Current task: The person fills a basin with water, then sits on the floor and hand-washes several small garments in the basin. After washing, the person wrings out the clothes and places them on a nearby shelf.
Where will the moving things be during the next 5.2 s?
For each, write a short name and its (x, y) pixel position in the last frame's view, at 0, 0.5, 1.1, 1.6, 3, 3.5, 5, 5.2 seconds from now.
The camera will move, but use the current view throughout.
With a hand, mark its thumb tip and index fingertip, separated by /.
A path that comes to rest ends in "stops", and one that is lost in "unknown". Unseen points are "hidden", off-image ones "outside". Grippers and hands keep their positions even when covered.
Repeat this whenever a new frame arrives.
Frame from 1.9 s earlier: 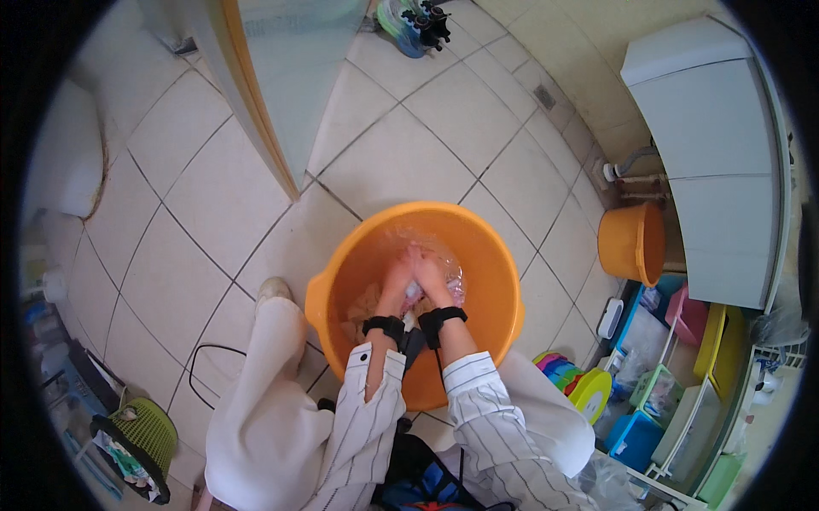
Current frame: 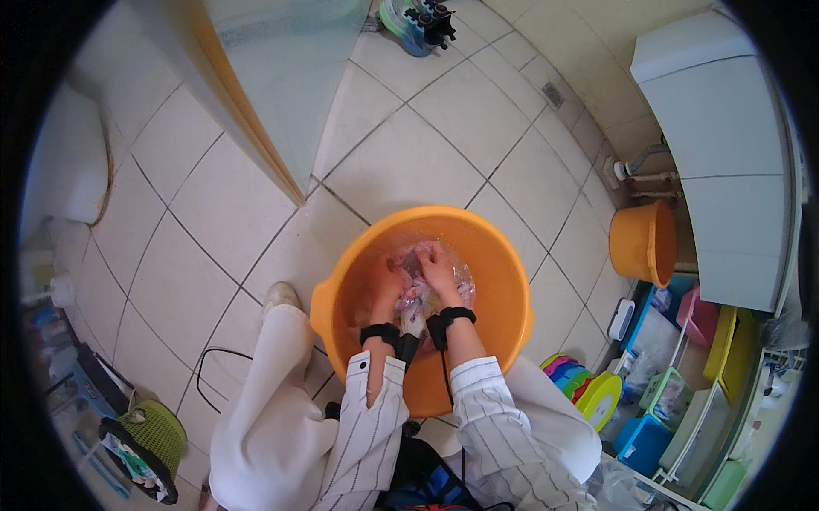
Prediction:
pink patterned sock: (412, 271) (423, 293) (412, 281) (425, 294) (414, 281) (415, 302) stops
left hand: (399, 262)/(389, 257) (414, 251)/(425, 254) (400, 261)/(394, 264) (418, 253)/(421, 259) (403, 263)/(400, 264) (414, 255)/(420, 264) (414, 250)/(419, 258) (413, 251)/(418, 256)
right hand: (421, 251)/(424, 250) (421, 251)/(422, 259) (421, 266)/(423, 254) (418, 251)/(421, 265) (422, 256)/(432, 252) (417, 254)/(419, 262) (417, 254)/(415, 253) (412, 254)/(410, 258)

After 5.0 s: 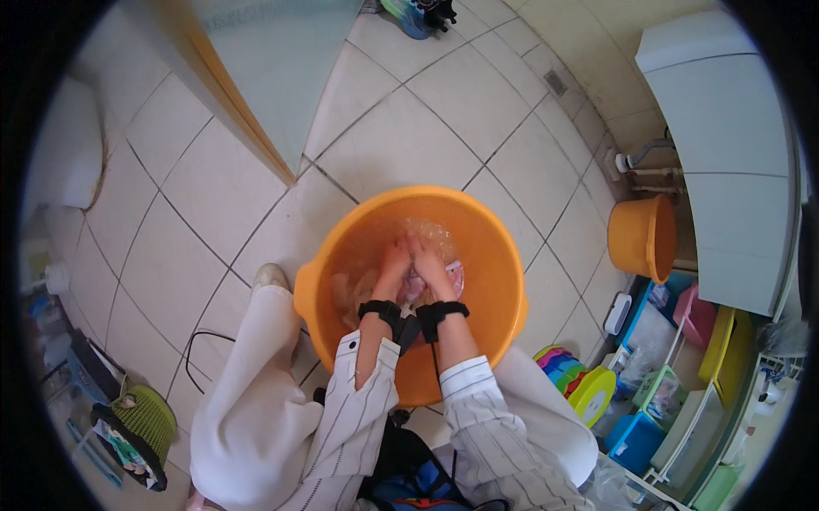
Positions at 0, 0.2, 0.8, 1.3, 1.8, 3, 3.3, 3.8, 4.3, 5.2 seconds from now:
pink patterned sock: (412, 285) (409, 283) (425, 272) (443, 263) (414, 243) (416, 256) (407, 255) (412, 268) (430, 283) (429, 277)
left hand: (407, 234)/(412, 242) (406, 234)/(411, 240) (399, 252)/(395, 243) (421, 265)/(416, 244) (400, 251)/(392, 239) (406, 260)/(401, 255) (394, 257)/(388, 247) (402, 260)/(391, 256) (426, 246)/(430, 252) (422, 241)/(429, 241)
right hand: (409, 237)/(408, 236) (404, 237)/(402, 242) (449, 255)/(455, 252) (456, 260)/(464, 255) (436, 243)/(443, 238) (435, 243)/(432, 245) (421, 253)/(424, 253) (424, 256)/(431, 249) (426, 242)/(428, 255) (421, 234)/(424, 255)

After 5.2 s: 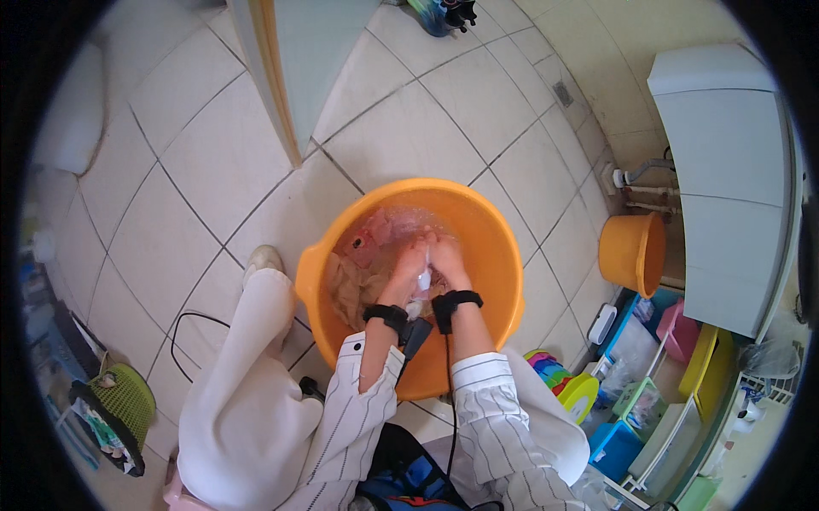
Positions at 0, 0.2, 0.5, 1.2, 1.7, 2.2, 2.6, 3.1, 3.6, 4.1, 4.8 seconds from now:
pink patterned sock: (425, 272) (413, 274) (410, 259) (414, 267) (424, 259) (418, 264) (416, 266) (413, 266) (408, 247) (413, 246) (410, 253)
left hand: (421, 236)/(427, 236) (417, 244)/(422, 249) (402, 250)/(391, 239) (408, 242)/(410, 250) (406, 240)/(400, 240) (410, 232)/(414, 238) (415, 246)/(419, 245) (406, 237)/(405, 247) (377, 243)/(360, 226) (398, 233)/(391, 222) (394, 238)/(381, 229)
right hand: (422, 229)/(422, 249) (416, 241)/(418, 252) (418, 247)/(427, 243) (423, 237)/(428, 242) (445, 244)/(441, 245) (419, 246)/(415, 252) (418, 237)/(423, 247) (410, 239)/(410, 248) (431, 228)/(433, 234) (424, 237)/(430, 232) (409, 243)/(418, 232)

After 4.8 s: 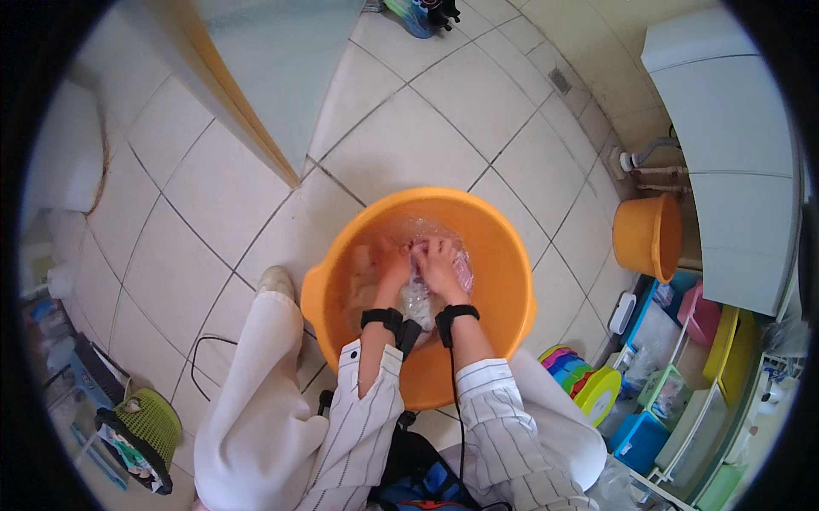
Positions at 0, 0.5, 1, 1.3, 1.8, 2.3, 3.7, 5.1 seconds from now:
pink patterned sock: (418, 261) (419, 278) (417, 253) (426, 252) (408, 257) (409, 242) (487, 311) (400, 275)
left hand: (402, 247)/(388, 239) (406, 239)/(413, 245) (407, 253)/(401, 248) (415, 249)/(416, 241) (390, 246)/(382, 238) (374, 255)/(367, 243) (414, 294)/(438, 254) (391, 245)/(393, 244)
right hand: (416, 251)/(424, 239) (420, 236)/(419, 237) (417, 260)/(426, 239) (434, 270)/(434, 240) (418, 268)/(418, 246) (425, 253)/(427, 250) (490, 325)/(484, 292) (425, 304)/(418, 288)

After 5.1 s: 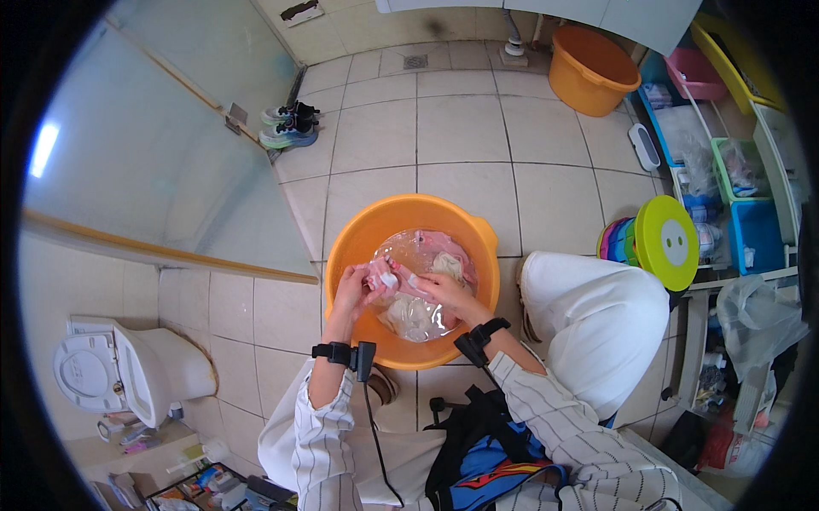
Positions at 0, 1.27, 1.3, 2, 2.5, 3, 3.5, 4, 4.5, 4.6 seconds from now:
pink patterned sock: (388, 280) (406, 289) (406, 289) (396, 291) (396, 283) (406, 277) (410, 279) (409, 265) (411, 246) (414, 232)
left hand: (367, 268)/(369, 267) (392, 294)/(394, 273) (393, 294)/(392, 275) (394, 302)/(410, 277) (394, 270)/(388, 265) (403, 285)/(396, 285) (414, 293)/(407, 272) (407, 278)/(388, 250) (385, 272)/(382, 251) (390, 266)/(389, 245)
right hand: (417, 285)/(412, 279) (410, 316)/(411, 306) (413, 316)/(414, 306) (402, 317)/(417, 321) (390, 300)/(406, 299) (415, 284)/(415, 283) (412, 288)/(418, 286) (424, 242)/(417, 245) (439, 201)/(431, 196) (436, 179)/(431, 175)

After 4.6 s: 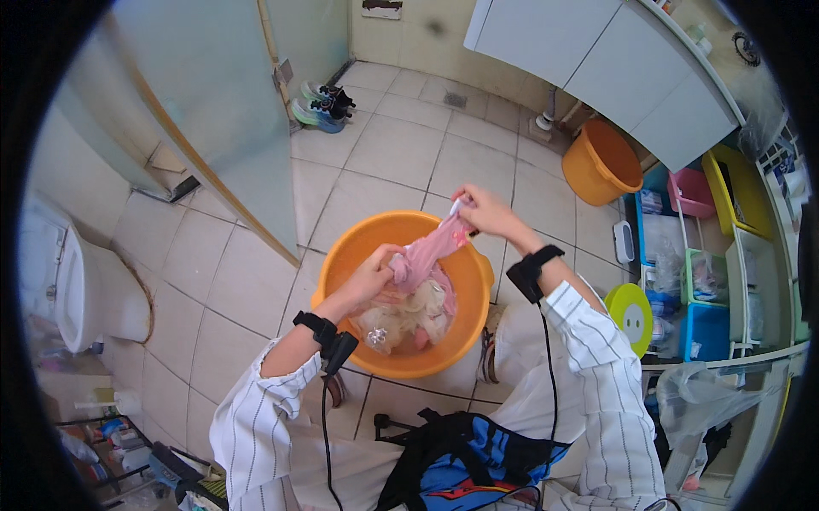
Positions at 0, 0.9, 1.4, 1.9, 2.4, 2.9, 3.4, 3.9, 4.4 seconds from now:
pink patterned sock: (430, 249) (451, 240) stops
pink patterned sock: (443, 286) (413, 261) (409, 279) (396, 278) (400, 284) (380, 255) (392, 265) (392, 268) (391, 277)
left hand: (399, 272)/(402, 253) (368, 256)/(366, 254) (385, 276)/(383, 275) (369, 277)/(367, 273) (383, 276)/(378, 277) (366, 272)/(362, 269) (381, 275)/(376, 266) (371, 283)/(365, 269) (380, 266)/(390, 270)
right hand: (464, 210)/(459, 205) (415, 276)/(414, 267) (417, 312)/(418, 307) (421, 274)/(426, 265) (429, 292)/(430, 283) (424, 256)/(423, 242) (409, 283)/(410, 266) (412, 283)/(420, 277) (395, 272)/(390, 275)

